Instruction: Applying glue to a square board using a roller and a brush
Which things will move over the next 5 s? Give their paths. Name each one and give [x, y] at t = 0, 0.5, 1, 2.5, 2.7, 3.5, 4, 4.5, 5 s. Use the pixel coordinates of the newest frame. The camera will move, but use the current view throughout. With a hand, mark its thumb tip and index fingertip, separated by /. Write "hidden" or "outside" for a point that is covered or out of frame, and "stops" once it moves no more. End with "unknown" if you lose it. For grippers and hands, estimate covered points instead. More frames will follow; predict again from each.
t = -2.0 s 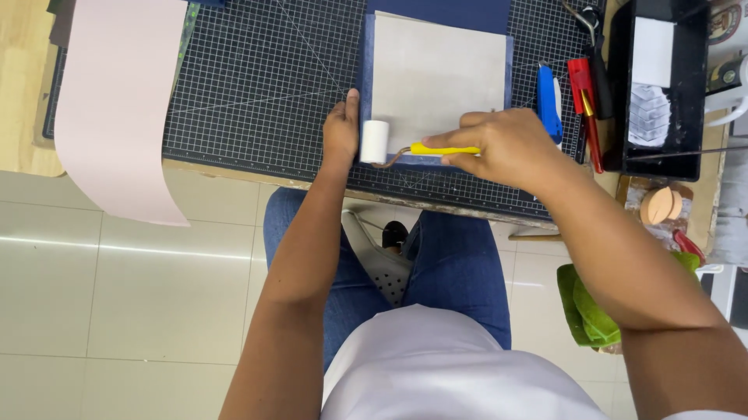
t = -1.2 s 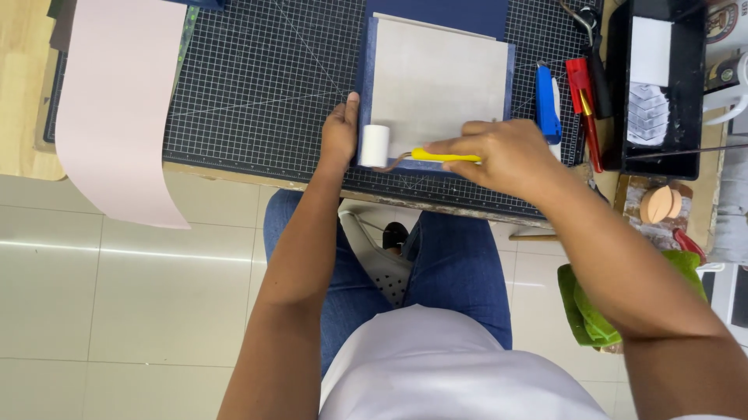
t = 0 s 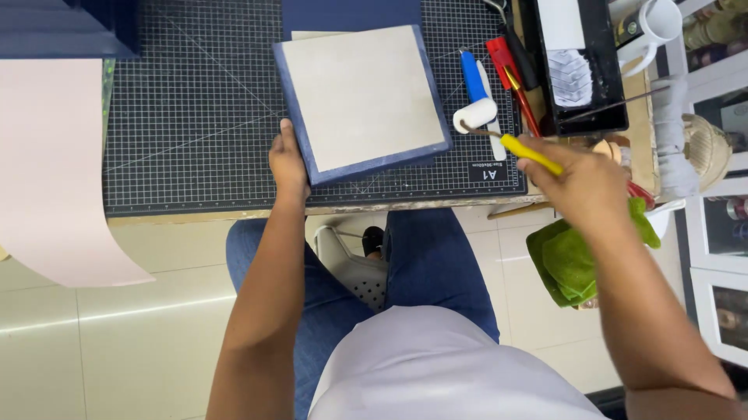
square board box with blue edges: [362, 103] [362, 99] [360, 100] [365, 102] [367, 101] [371, 89] stops
white roller with yellow handle: [506, 141] [457, 106] [483, 160] [446, 66] [478, 135] [393, 181] [379, 166] [333, 83] [388, 163]
left hand: [284, 120]/[302, 137] [289, 118]/[307, 140] [289, 120]/[306, 140] [290, 125]/[306, 144] [292, 123]/[308, 142] [307, 120]/[322, 136] stops
right hand: [519, 163]/[521, 134] [470, 130]/[467, 111] [498, 180]/[495, 161] [456, 87]/[455, 69] [486, 152]/[485, 133] [386, 206]/[383, 188] [374, 196]/[371, 178] [327, 107]/[327, 93] [385, 181]/[382, 166]

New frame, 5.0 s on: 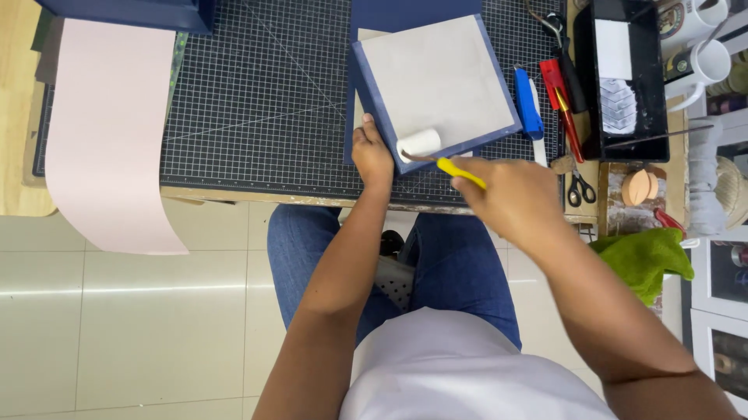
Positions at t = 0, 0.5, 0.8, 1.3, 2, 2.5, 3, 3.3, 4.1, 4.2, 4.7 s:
square board box with blue edges: [437, 91] [433, 95] [438, 94] [433, 91] [438, 93] [440, 102] [433, 102] [433, 102] [431, 109] [435, 114] [435, 122]
white roller with yellow handle: [444, 165] [433, 58] [496, 156] [498, 90] [521, 30] [623, 141] [611, 145] stops
long thin dark glue brush: [659, 136] [659, 136] [659, 136] [659, 136] [659, 136] [659, 136] [659, 136] [661, 125] [670, 122] [701, 118] [671, 43]
left hand: [369, 115]/[378, 133] [368, 114]/[375, 133] [368, 114]/[376, 133] [366, 117]/[375, 131] [365, 115]/[377, 133] [374, 108]/[383, 120] [368, 110]/[375, 114] [369, 110]/[378, 116] [359, 114]/[370, 126] [361, 114]/[373, 128] [362, 119]/[368, 138]
right hand: [462, 178]/[457, 164] [446, 77]/[442, 64] [516, 168]/[509, 154] [514, 106]/[512, 86] [546, 44]/[551, 24] [642, 157]/[650, 143] [720, 111]/[711, 135] [710, 108]/[705, 124] [725, 97]/[726, 104] outside outside

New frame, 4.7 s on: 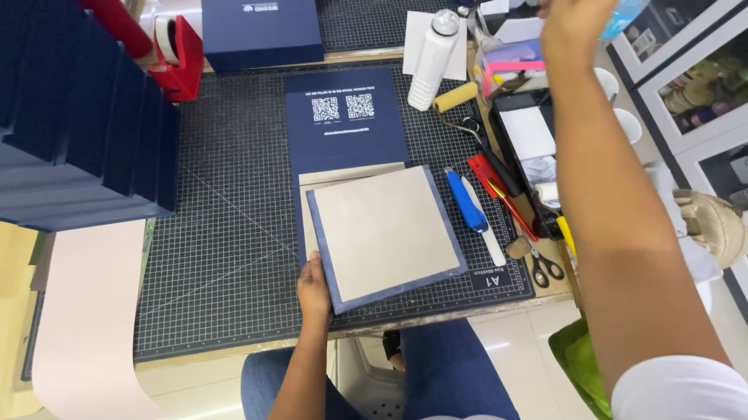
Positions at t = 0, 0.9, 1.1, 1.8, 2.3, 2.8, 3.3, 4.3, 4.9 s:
long thin dark glue brush: [571, 129] [453, 28] [449, 31] [477, 63] [493, 72] [517, 48] [548, 43] [540, 96] [348, 205]
tall white glue bottle: [432, 63] [432, 63] [428, 67] [459, 105] [468, 108] [463, 113] stops
right hand: outside [456, 3]/[452, 17] [454, 2]/[449, 17] [476, 32]/[477, 44] [487, 54]/[495, 67] [542, 20]/[535, 38] [622, 10]/[616, 38] [597, 103]/[575, 114] [357, 213]/[354, 214]

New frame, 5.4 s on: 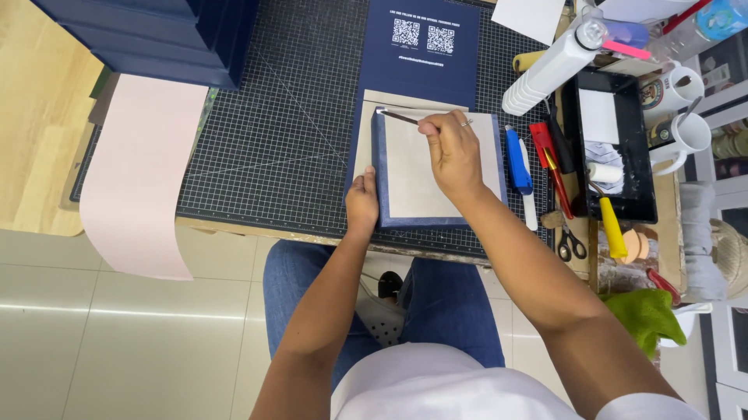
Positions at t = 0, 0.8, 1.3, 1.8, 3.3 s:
long thin dark glue brush: [417, 123] [423, 176] [426, 150] [429, 164] [466, 230]
right hand: [426, 126]/[425, 128] [435, 189]/[431, 185] [442, 161]/[431, 156] [452, 173]/[438, 170] [512, 235]/[491, 238]

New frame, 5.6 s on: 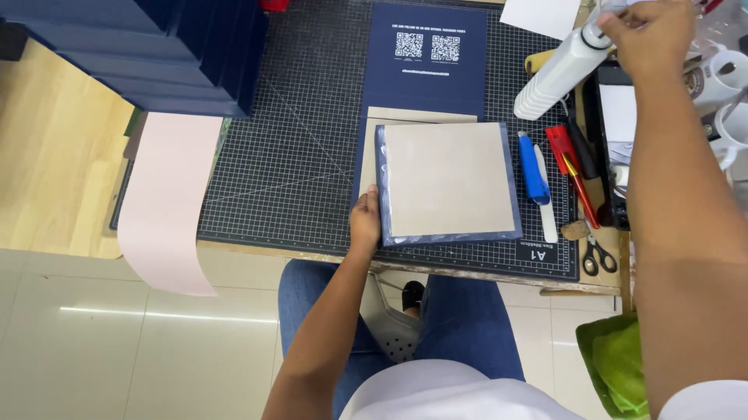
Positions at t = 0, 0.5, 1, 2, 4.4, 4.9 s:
long thin dark glue brush: [604, 31] hidden hidden [555, 205] hidden hidden

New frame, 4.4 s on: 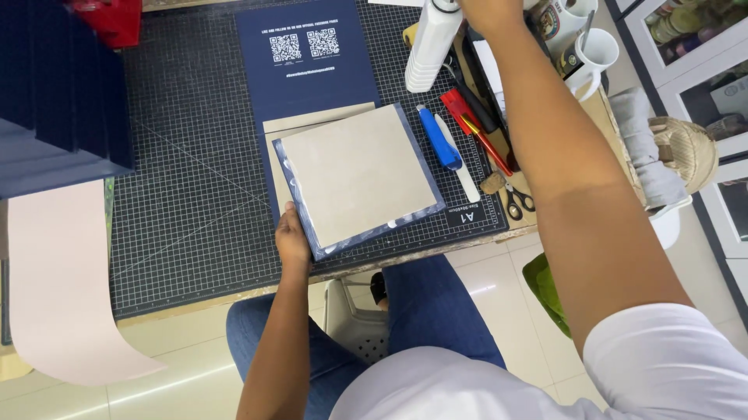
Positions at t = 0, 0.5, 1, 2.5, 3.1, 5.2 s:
long thin dark glue brush: hidden hidden hidden [446, 127] [470, 183] hidden

